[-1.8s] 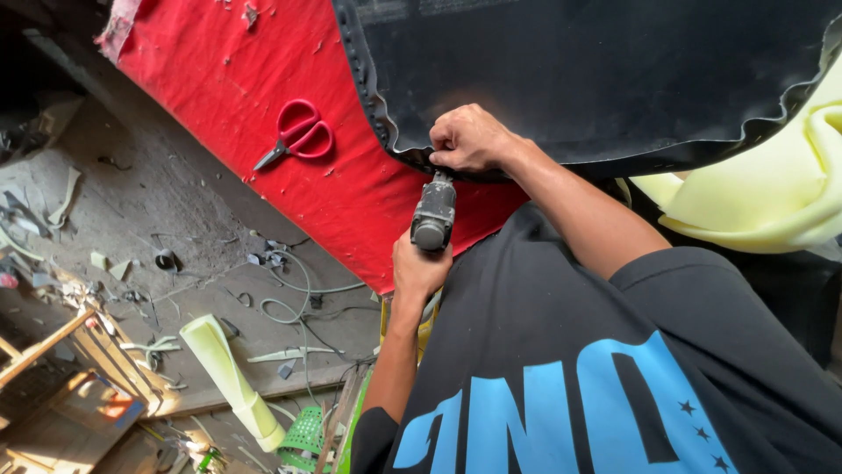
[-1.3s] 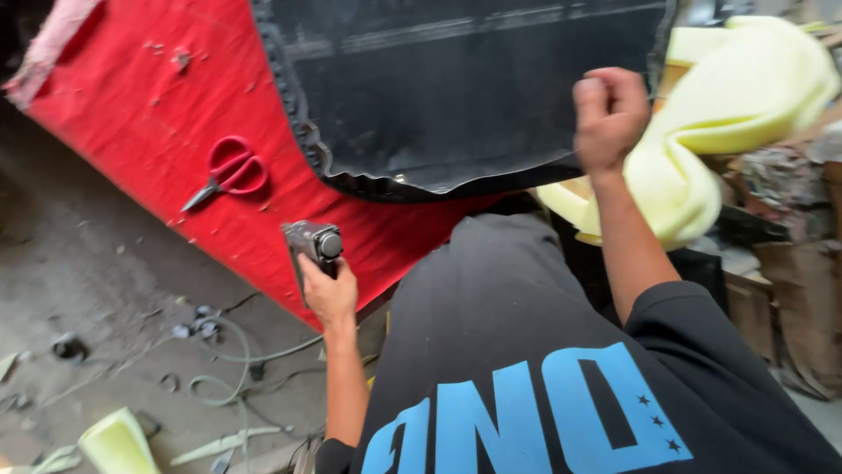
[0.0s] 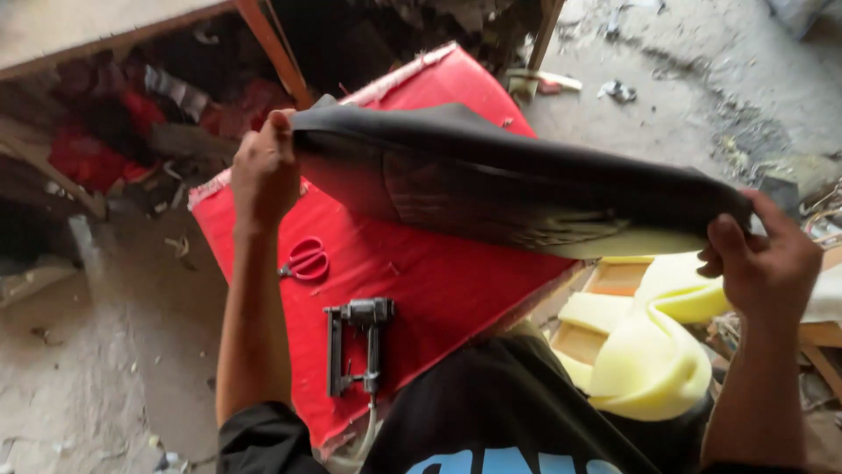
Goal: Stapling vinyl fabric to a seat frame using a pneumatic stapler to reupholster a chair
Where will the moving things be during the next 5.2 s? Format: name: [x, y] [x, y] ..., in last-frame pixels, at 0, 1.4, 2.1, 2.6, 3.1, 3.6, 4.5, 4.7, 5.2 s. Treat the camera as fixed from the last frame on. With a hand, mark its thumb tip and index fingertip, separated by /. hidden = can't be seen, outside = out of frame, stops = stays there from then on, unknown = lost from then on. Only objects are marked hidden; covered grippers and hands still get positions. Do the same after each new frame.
grey pneumatic stapler: [358, 342] [358, 342] [358, 342] [358, 342] [358, 342] [358, 342] [358, 342] [358, 342] [376, 327]
black vinyl chair seat: [513, 182] [523, 128] [522, 128] [515, 135] [514, 181] [528, 200] [494, 178] [492, 176] [514, 183]
left hand: [275, 116]/[293, 112] [451, 39]/outside [476, 8]/outside [484, 38]/[437, 16] [464, 150]/[421, 102] [381, 214]/[340, 223] [398, 260]/[432, 242] [405, 275]/[412, 289] [392, 358]/[353, 343]
right hand: [718, 214]/[734, 192] [453, 84]/outside [452, 64]/[495, 26] [459, 72]/[496, 54] [447, 105]/[477, 144] [457, 145]/[489, 175] [420, 240]/[447, 240] [428, 256]/[450, 257] [444, 282]/[463, 278]

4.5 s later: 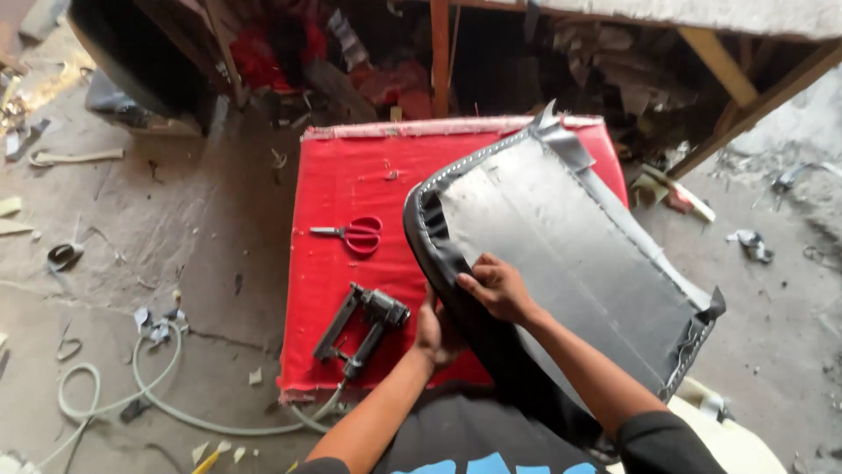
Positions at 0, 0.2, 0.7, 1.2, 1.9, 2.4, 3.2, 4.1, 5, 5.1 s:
grey pneumatic stapler: [362, 328] [362, 328] [378, 326] [431, 350] [460, 344] [388, 333] [364, 329] [472, 372] [499, 374] [503, 374]
black vinyl chair seat: [559, 263] [558, 260] [577, 277] [571, 308] [564, 307] [566, 282] [575, 307] [537, 321] [522, 320] [526, 321]
left hand: [431, 281]/[470, 284] [430, 299]/[429, 313] [377, 360]/[354, 325] [410, 395]/[406, 404] [430, 391]/[426, 394] [379, 361]/[363, 338] [400, 352]/[373, 328] [443, 417]/[441, 395] [469, 416]/[465, 397] [471, 415]/[467, 396]
right hand: [460, 277]/[484, 292] [458, 295]/[477, 307] [460, 326]/[478, 332] [459, 328]/[476, 335] [458, 327]/[473, 333] [443, 287]/[456, 295] [493, 338]/[524, 358] [473, 345]/[491, 354] [467, 346]/[483, 354] [468, 346]/[482, 352]

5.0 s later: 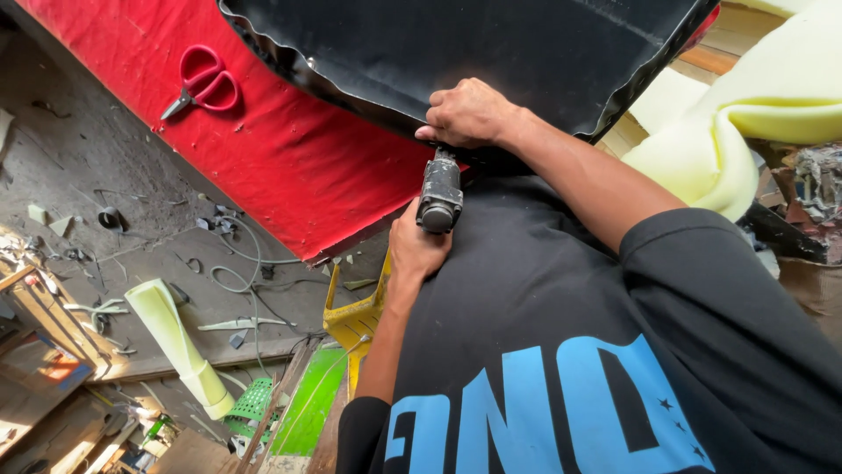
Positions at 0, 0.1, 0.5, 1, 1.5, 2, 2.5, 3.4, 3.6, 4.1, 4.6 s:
grey pneumatic stapler: [439, 194] [441, 194] [453, 205] [415, 214] [354, 174] [351, 157] [373, 166] [399, 178] [406, 181] [366, 200] [285, 157]
black vinyl chair seat: [474, 46] [479, 44] [475, 49] [488, 30] [496, 19] [481, 14] [478, 16] [472, 22] [473, 20] outside outside
left hand: [445, 226]/[437, 205] [445, 227]/[437, 205] [450, 237]/[441, 224] [421, 249]/[411, 244] [368, 215]/[361, 220] [363, 196]/[360, 201] [376, 208]/[370, 208] [402, 214]/[395, 206] [406, 216]/[400, 208] [374, 239]/[364, 231] [293, 197]/[287, 203]
right hand: [419, 135]/[446, 125] [419, 135]/[444, 124] [419, 135]/[445, 126] [412, 130]/[433, 121] [384, 111]/[413, 112] [386, 109]/[411, 112] [384, 108]/[410, 108] [382, 108]/[407, 107] [382, 107]/[407, 107] [356, 106]/[380, 91] [311, 82]/[339, 80]

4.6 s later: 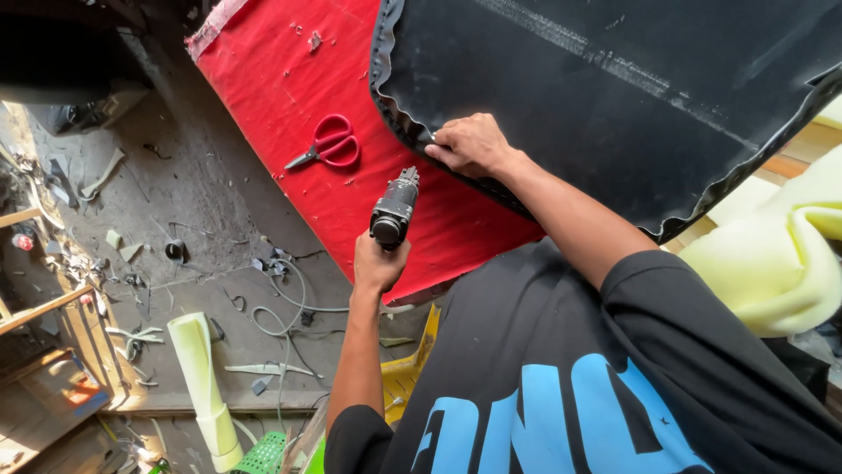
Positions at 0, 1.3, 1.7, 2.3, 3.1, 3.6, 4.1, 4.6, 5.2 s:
grey pneumatic stapler: [395, 209] [418, 196] [400, 194] [401, 195] [419, 252] [428, 256] [445, 257] [448, 254] [458, 263]
black vinyl chair seat: [599, 86] [587, 100] [588, 97] [593, 90] [582, 95] [579, 111] [570, 109] [562, 118] [560, 121]
left hand: [395, 244]/[390, 249] [414, 230]/[411, 231] [399, 229]/[399, 233] [401, 231]/[399, 229] [426, 274]/[415, 259] [443, 279]/[422, 259] [447, 286]/[442, 279] [451, 285]/[444, 273] [462, 292]/[453, 280]
right hand: [427, 150]/[448, 150] [431, 148]/[455, 150] [431, 146]/[455, 149] [430, 145]/[455, 148] [527, 234]/[552, 236] [476, 222]/[499, 212] [476, 217]/[498, 222] stops

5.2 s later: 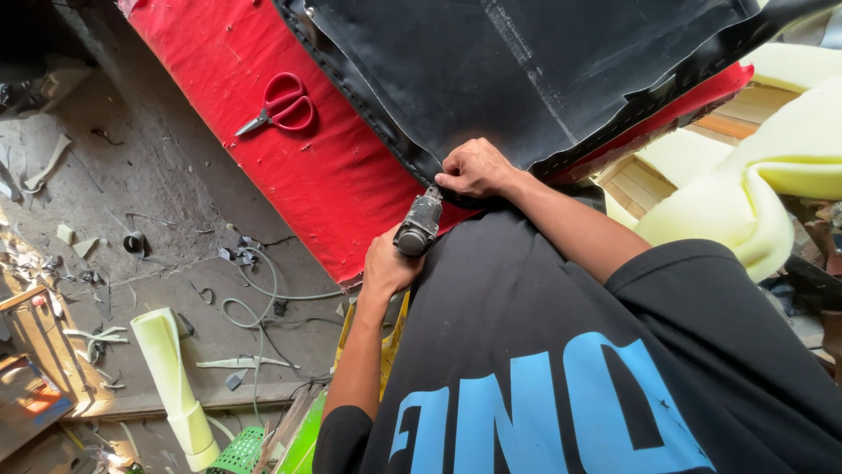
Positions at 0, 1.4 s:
grey pneumatic stapler: [420, 224] [352, 216]
black vinyl chair seat: [520, 72] [498, 24]
left hand: [424, 254]/[416, 243] [377, 228]/[338, 213]
right hand: [439, 178]/[457, 182] [606, 83]/[611, 97]

